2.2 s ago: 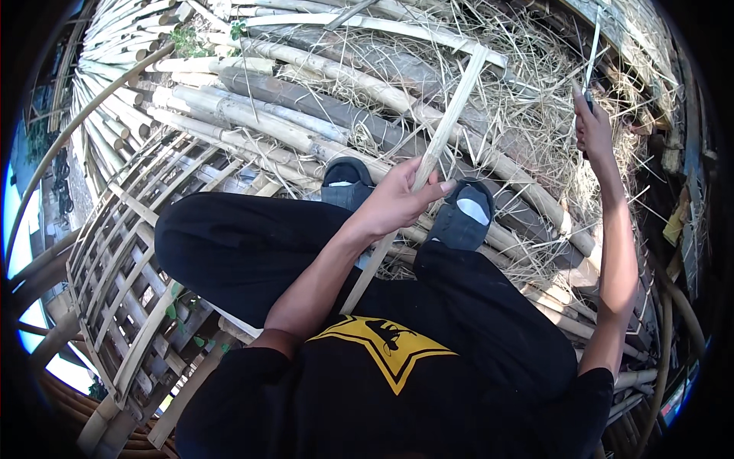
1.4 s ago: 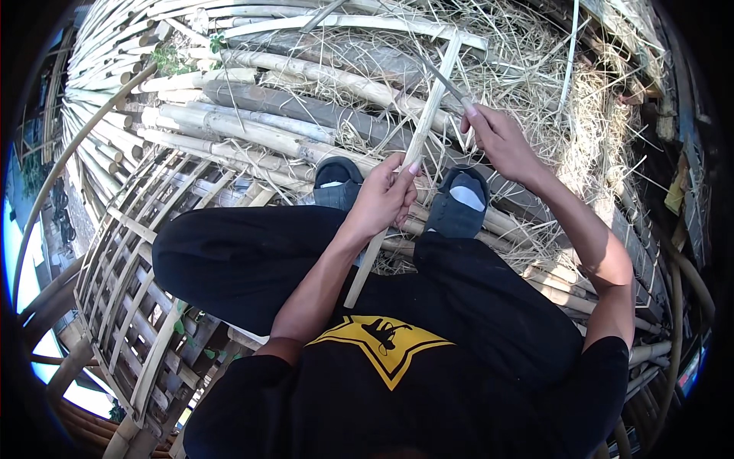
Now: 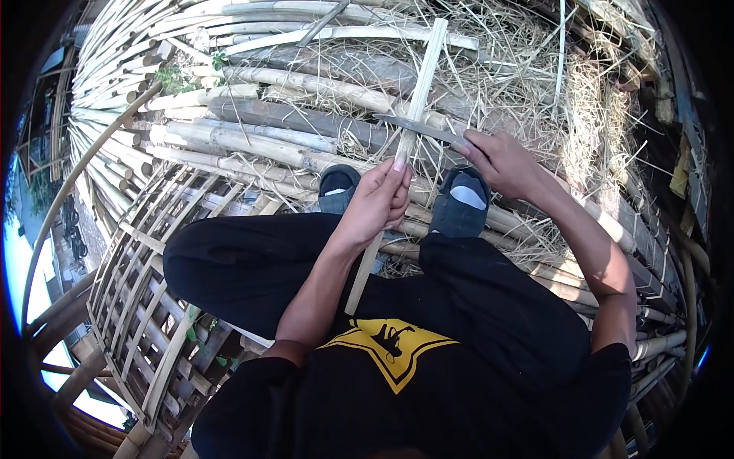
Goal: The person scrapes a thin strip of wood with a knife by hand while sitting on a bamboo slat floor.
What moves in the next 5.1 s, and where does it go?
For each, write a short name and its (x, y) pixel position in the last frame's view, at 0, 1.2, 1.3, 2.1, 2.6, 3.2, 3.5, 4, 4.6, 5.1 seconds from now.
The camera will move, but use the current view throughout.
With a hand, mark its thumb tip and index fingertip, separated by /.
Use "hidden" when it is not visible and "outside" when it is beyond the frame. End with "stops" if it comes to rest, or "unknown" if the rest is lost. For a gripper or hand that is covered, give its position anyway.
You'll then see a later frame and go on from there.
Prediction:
thin bamboo strip: (403, 155) (411, 166) (412, 166) (404, 166) (406, 169) (399, 172) (404, 165) (401, 163) (430, 179) (412, 154)
knife with black handle: (438, 134) (443, 131) (445, 129) (445, 131) (450, 124) (595, 58) (483, 93) (477, 60) (496, 63) (442, 102)
left hand: (400, 161)/(407, 185) (411, 179)/(409, 200) (410, 178)/(407, 200) (406, 185)/(398, 195) (405, 180)/(402, 198) (398, 184)/(396, 204) (398, 168)/(410, 194) (394, 169)/(399, 195) (426, 184)/(428, 211) (422, 157)/(431, 162)
right hand: (463, 147)/(475, 152) (474, 131)/(489, 138) (478, 121)/(491, 131) (478, 128)/(492, 135) (477, 129)/(497, 147) (588, 62)/(590, 81) (506, 109)/(517, 130) (492, 77)/(504, 99) (475, 80)/(492, 106) (461, 126)/(476, 137)

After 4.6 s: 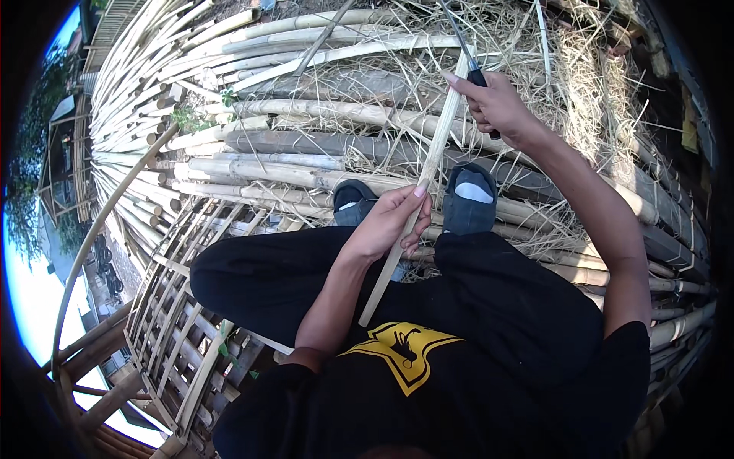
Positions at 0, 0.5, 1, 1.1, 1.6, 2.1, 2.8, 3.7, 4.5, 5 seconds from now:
thin bamboo strip: (425, 179) (405, 158) (404, 181) (408, 179) (407, 171) (400, 172) (404, 175) (412, 188) (403, 178) (398, 186)
knife with black handle: (467, 54) (425, 103) (470, 69) (539, 33) (434, 140) (499, 61) (461, 90) (476, 86) (450, 120) (479, 75)
left hand: (421, 185)/(428, 210) (414, 160)/(426, 163) (421, 177)/(423, 179) (420, 176)/(424, 177) (409, 171)/(406, 182) (407, 173)/(414, 183) (410, 176)/(417, 188) (423, 186)/(429, 197) (412, 179)/(419, 189) (409, 185)/(414, 196)
right hand: (450, 75)/(474, 97) (445, 122)/(466, 131) (493, 83)/(509, 99) (537, 43)/(546, 64) (454, 142)/(470, 139) (513, 77)/(527, 95) (486, 106)/(507, 124) (502, 99)/(519, 116) (478, 129)/(497, 142) (502, 92)/(516, 108)

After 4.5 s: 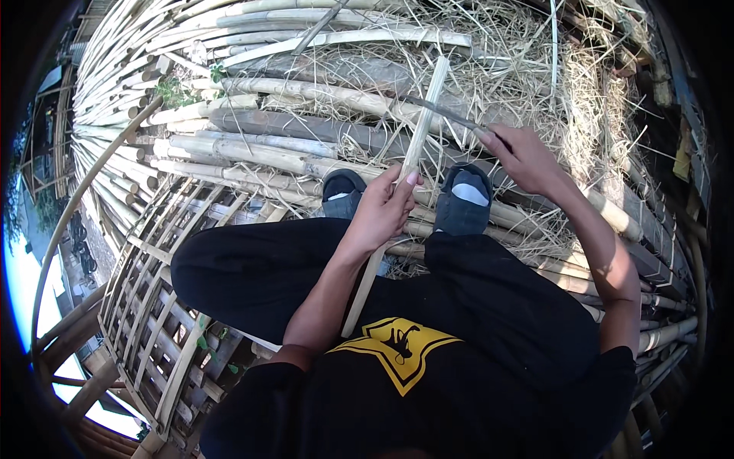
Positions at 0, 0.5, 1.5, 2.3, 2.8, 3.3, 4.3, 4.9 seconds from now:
thin bamboo strip: (406, 173) (403, 182) (402, 164) (399, 168) (408, 171) (409, 165) (426, 145) (419, 138)
knife with black handle: (459, 119) (490, 78) (563, 48) (590, 50) (468, 94) (522, 57) (496, 92) (474, 108)
left hand: (416, 176)/(421, 187) (416, 183)/(419, 194) (404, 167)/(415, 178) (407, 169)/(415, 182) (415, 179)/(413, 192) (423, 166)/(427, 176) (431, 153)/(414, 142) (429, 135)/(433, 152)
right hand: (488, 133)/(502, 147) (512, 99)/(522, 116) (559, 62)/(561, 86) (593, 65)/(590, 84) (498, 103)/(510, 115) (504, 84)/(517, 88) (524, 98)/(522, 79) (480, 127)/(495, 127)

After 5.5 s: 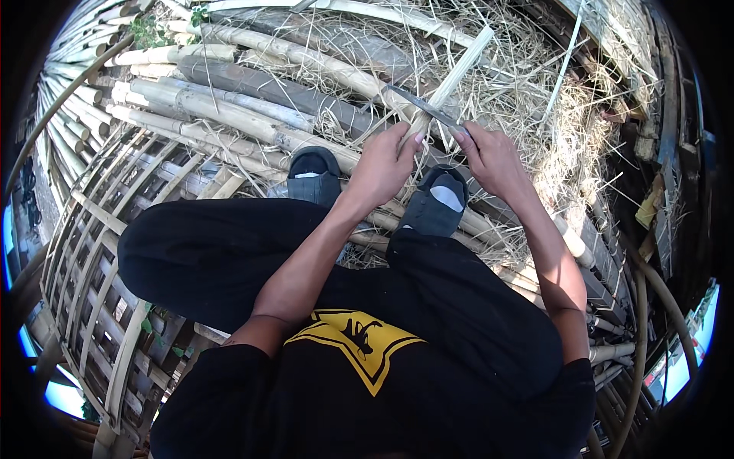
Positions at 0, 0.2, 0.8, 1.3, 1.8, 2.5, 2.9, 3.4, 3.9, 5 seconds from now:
thin bamboo strip: (413, 133) (416, 135) (416, 130) (410, 128) (405, 119) (408, 125) (413, 124) (417, 133) (409, 144) (413, 145)
knife with black handle: (437, 115) (441, 116) (454, 104) (463, 91) (468, 75) (464, 87) (448, 83) (439, 91) (563, 84) (624, 100)
left hand: (419, 137)/(411, 149) (423, 136)/(413, 146) (419, 133)/(411, 147) (417, 126)/(407, 144) (410, 120)/(400, 138) (417, 110)/(420, 124) (424, 120)/(425, 127) (430, 126)/(424, 146) (423, 137)/(426, 153) (427, 140)/(426, 148)
right hand: (456, 135)/(469, 142) (460, 131)/(473, 135) (482, 120)/(489, 128) (485, 101)/(493, 103) (485, 86)/(493, 88) (473, 98)/(479, 118) (459, 106)/(468, 115) (464, 97)/(471, 97) (560, 93)/(563, 109) (604, 95)/(603, 116)

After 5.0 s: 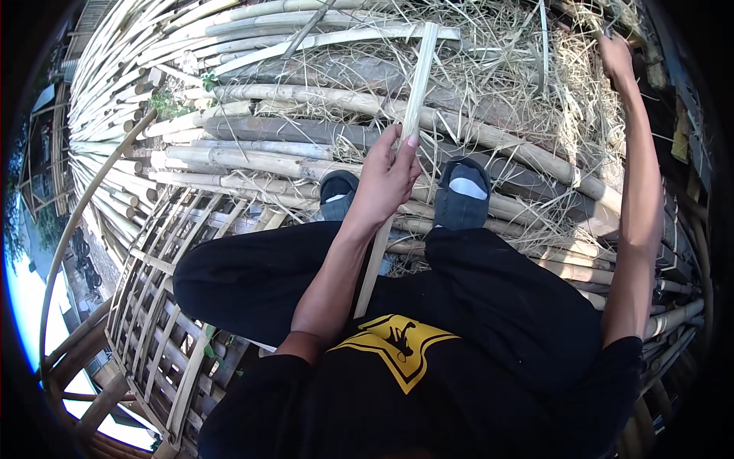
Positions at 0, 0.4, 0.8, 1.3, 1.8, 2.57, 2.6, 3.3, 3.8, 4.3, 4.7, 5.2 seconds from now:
thin bamboo strip: (404, 147) (394, 149) (394, 148) (395, 146) (387, 153) (400, 155) (396, 149) (404, 142) (401, 138) (404, 153) (408, 143) (407, 149)
knife with black handle: (603, 25) (424, 106) (436, 94) (461, 46) (464, 35) (531, 35) (542, 29) (435, 89) (418, 125) (558, 31) (422, 118) (522, 28)
left hand: (414, 138)/(418, 145) (396, 127)/(409, 146) unknown
right hand: (583, 30)/(593, 52) (447, 114)/(462, 122) (454, 100)/(473, 102) (486, 64)/(501, 84) (499, 46)/(511, 64) (514, 47)/(529, 66) (538, 40)/(552, 63) (459, 97)/(476, 104) (442, 127)/(462, 131) (559, 43)/(569, 64) (449, 121)/(465, 126) (523, 40)/(534, 65)

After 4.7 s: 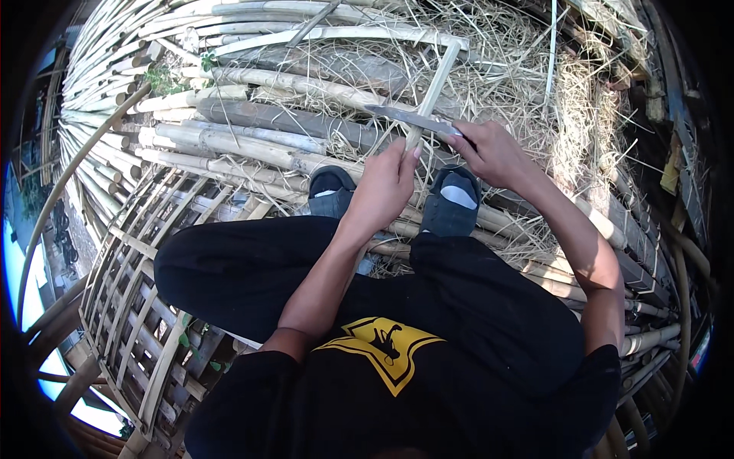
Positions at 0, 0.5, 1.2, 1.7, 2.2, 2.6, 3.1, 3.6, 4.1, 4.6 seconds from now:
thin bamboo strip: (411, 146) (409, 152) (408, 160) (401, 163) (409, 181) (406, 162) (412, 165) (412, 158) (413, 157) (422, 163)
knife with black handle: (427, 123) (536, 49) (500, 56) (416, 136) (525, 82) (450, 102) (467, 92) (431, 128) (461, 94) (515, 59)
left hand: (414, 151)/(405, 162) (419, 155)/(412, 172) (418, 157)/(414, 177) (424, 155)/(418, 166) (438, 184)/(424, 175) (428, 155)/(435, 153) (423, 164)/(421, 167) (420, 153)/(426, 172) (426, 148)/(428, 167) (428, 160)/(427, 180)
right hand: (453, 130)/(467, 136) (536, 61)/(541, 86) (516, 72)/(527, 90) (438, 148)/(458, 155) (526, 88)/(536, 110) (471, 115)/(479, 130) (492, 105)/(501, 118) (457, 139)/(468, 143) (490, 106)/(499, 122) (524, 72)/(534, 93)

